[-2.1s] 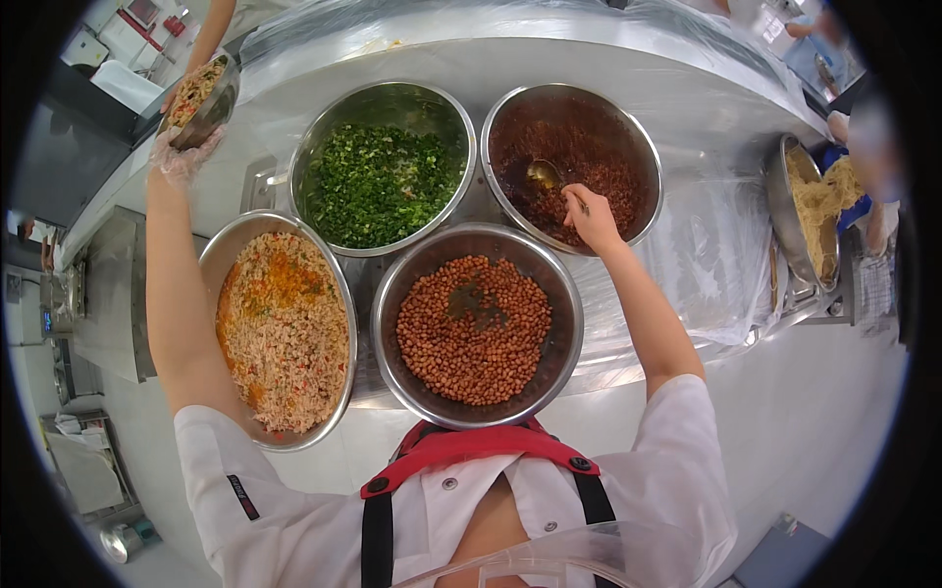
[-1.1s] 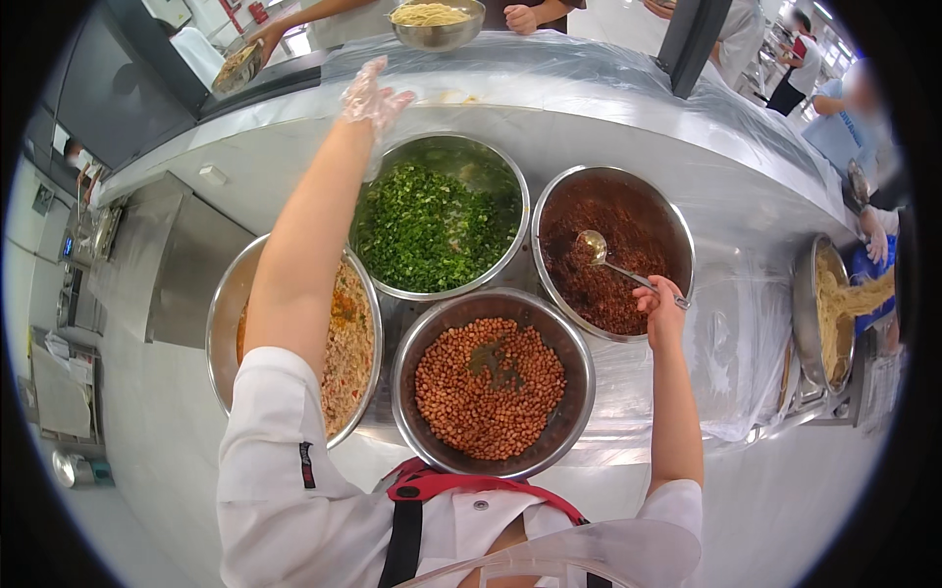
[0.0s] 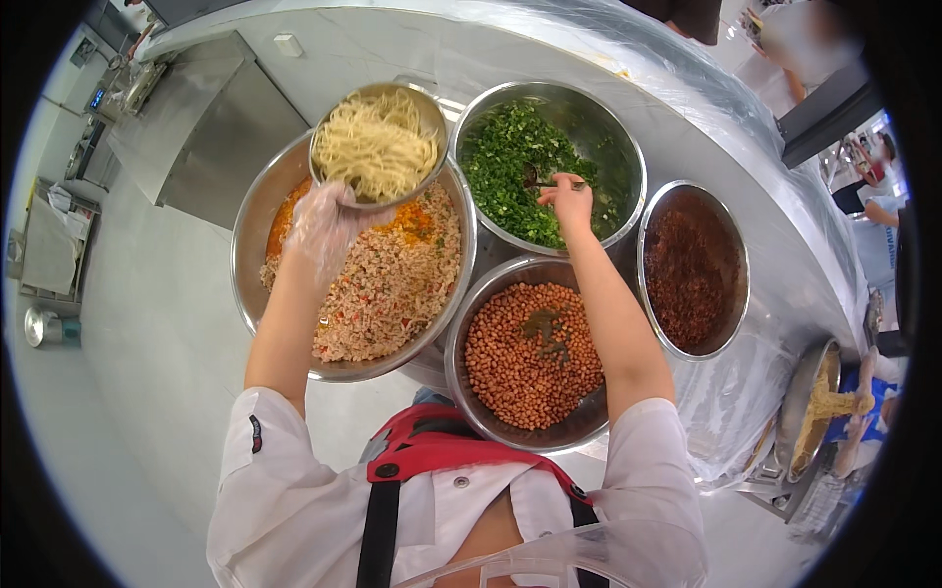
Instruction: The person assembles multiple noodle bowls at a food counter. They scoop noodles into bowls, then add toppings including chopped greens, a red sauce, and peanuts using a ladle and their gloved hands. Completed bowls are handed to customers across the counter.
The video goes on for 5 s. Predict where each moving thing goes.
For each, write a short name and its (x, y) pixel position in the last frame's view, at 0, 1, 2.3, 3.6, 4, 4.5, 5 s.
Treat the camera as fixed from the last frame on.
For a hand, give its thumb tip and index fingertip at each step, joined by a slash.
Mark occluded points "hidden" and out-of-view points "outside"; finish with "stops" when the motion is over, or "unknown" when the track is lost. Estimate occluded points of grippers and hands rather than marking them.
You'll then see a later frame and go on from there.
long-handled steel ladle: (542, 182) (503, 222) (406, 288) (349, 242) (684, 229) (683, 259) (666, 266)
small steel noodle bowl: (378, 146) (413, 243) (374, 289) (341, 246) (431, 126) (459, 3) outside
left hand: (352, 197)/(364, 168) (384, 291)/(389, 252) (352, 340)/(341, 298) (328, 294)/(326, 264) (397, 175)/(415, 155) (427, 12)/(432, 3) outside
right hand: (564, 175)/(554, 176) (535, 361)/(525, 345) (452, 394)/(432, 383) (415, 343)/(376, 320) (715, 286)/(703, 275) (683, 283)/(682, 275) (681, 292)/(675, 287)

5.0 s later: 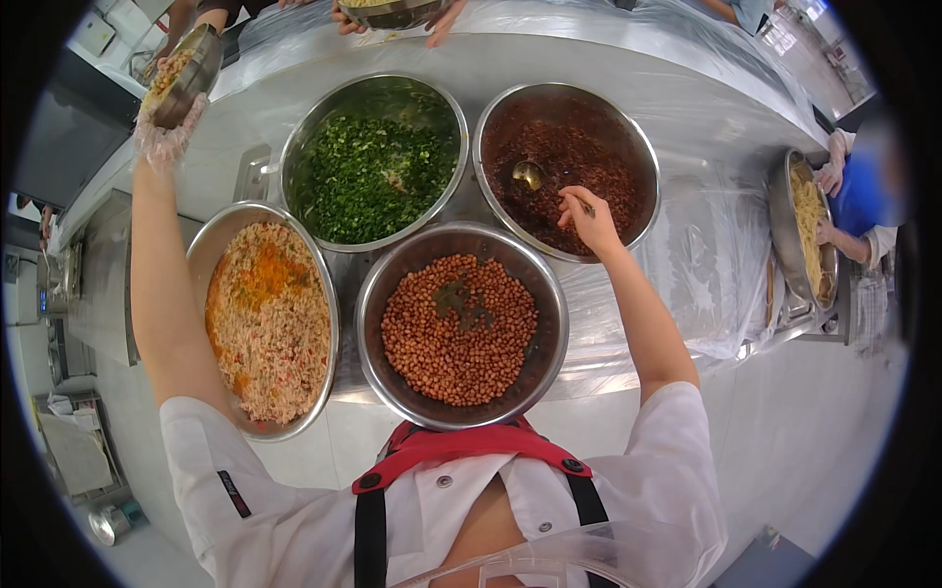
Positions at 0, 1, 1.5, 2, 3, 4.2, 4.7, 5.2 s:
long-handled steel ladle: (539, 181) (422, 166) (385, 185) (283, 287) (234, 303) (550, 165) (550, 176) (556, 189)
small steel noodle bowl: (395, 9) (296, 89) (241, 277) (268, 292) (202, 388) (251, 53) (239, 8) outside
left hand: (160, 101)/(171, 86) (273, 141)/(282, 120) (247, 320)/(251, 295) (274, 334)/(263, 304) (230, 404)/(217, 386) (227, 76)/(237, 70) (228, 31)/(247, 37) outside
right hand: (569, 197)/(562, 195) (465, 146)/(458, 152) (385, 167)/(386, 173) (341, 328)/(318, 326) (241, 269)/(247, 277) (556, 186)/(556, 182) (590, 182)/(580, 183) (592, 205)/(583, 204)

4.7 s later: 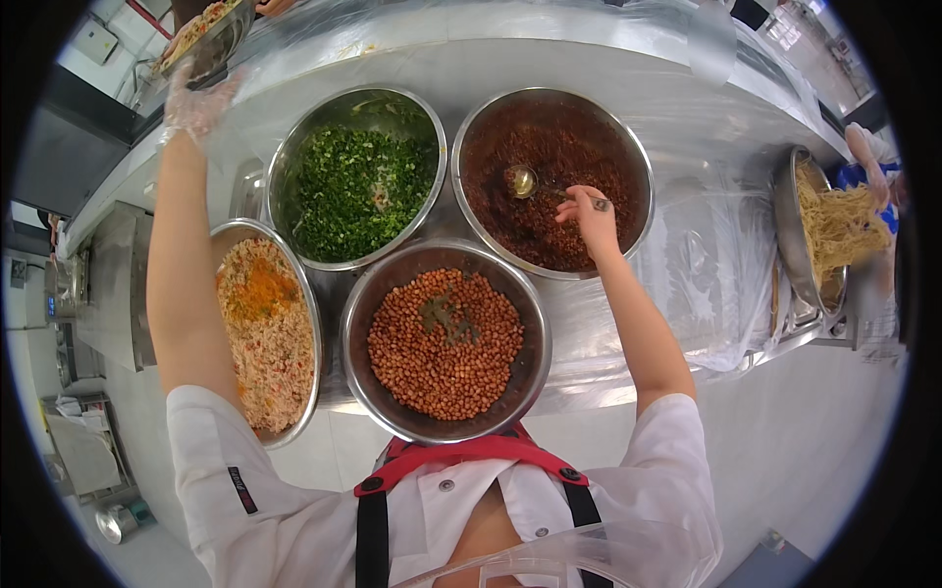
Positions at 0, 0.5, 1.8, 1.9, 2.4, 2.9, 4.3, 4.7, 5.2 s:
long-handled steel ladle: (534, 187) (540, 199) (432, 178) (419, 195) (424, 170) (350, 245) (346, 330) (285, 283) (292, 290)
small steel noodle bowl: (209, 35) outside hidden hidden hidden hidden hidden hidden hidden
small steel noodle bowl: hidden outside (234, 279) (231, 301) (209, 333) (191, 354) (205, 419) (193, 417) (184, 414)
left hand: (200, 59)/(222, 62) (333, 5)/(346, 10) (244, 323)/(249, 289) (244, 343)/(246, 307) (249, 354)/(246, 325) (277, 330)/(276, 297) (283, 394)/(273, 361) (236, 423)/(223, 403) (218, 426)/(209, 408)
right hand: (576, 192)/(566, 192) (577, 217)/(568, 216) (456, 177)/(450, 182) (406, 184)/(407, 192) (381, 170)/(380, 177) (367, 361)/(329, 347) (359, 448)/(340, 437) (267, 323)/(265, 319) (255, 292)/(262, 297)

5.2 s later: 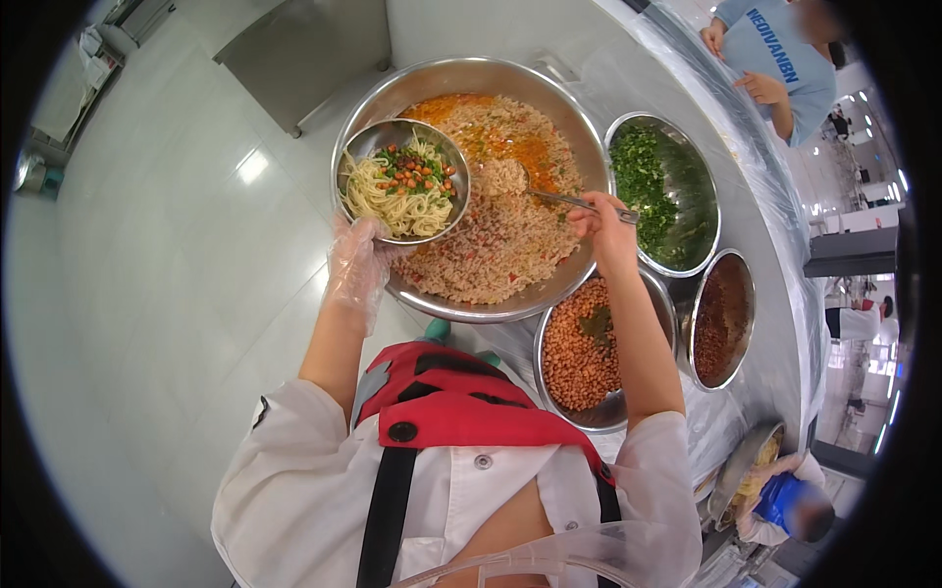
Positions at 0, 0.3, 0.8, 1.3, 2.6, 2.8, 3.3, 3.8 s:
long-handled steel ladle: (539, 194) (572, 179) (711, 282) (594, 369) (570, 374) (567, 352) (566, 350) (553, 348)
small steel noodle bowl: (403, 182) (510, 180) (732, 188) (767, 105) outside hidden hidden hidden
left hand: (380, 226)/(367, 191) (468, 214)/(467, 183) (633, 165)/(637, 161) (725, 78)/(714, 70) (509, 300)/(532, 256) (470, 328)/(492, 278) (458, 399)/(468, 367) (382, 335)/(384, 333)
right hand: (599, 194)/(584, 197) (632, 248)/(617, 236) (716, 369)/(716, 356) (615, 406)/(611, 401) (556, 422)/(560, 412) (551, 397)/(553, 389) (545, 410)/(548, 397) (543, 449)/(556, 445)

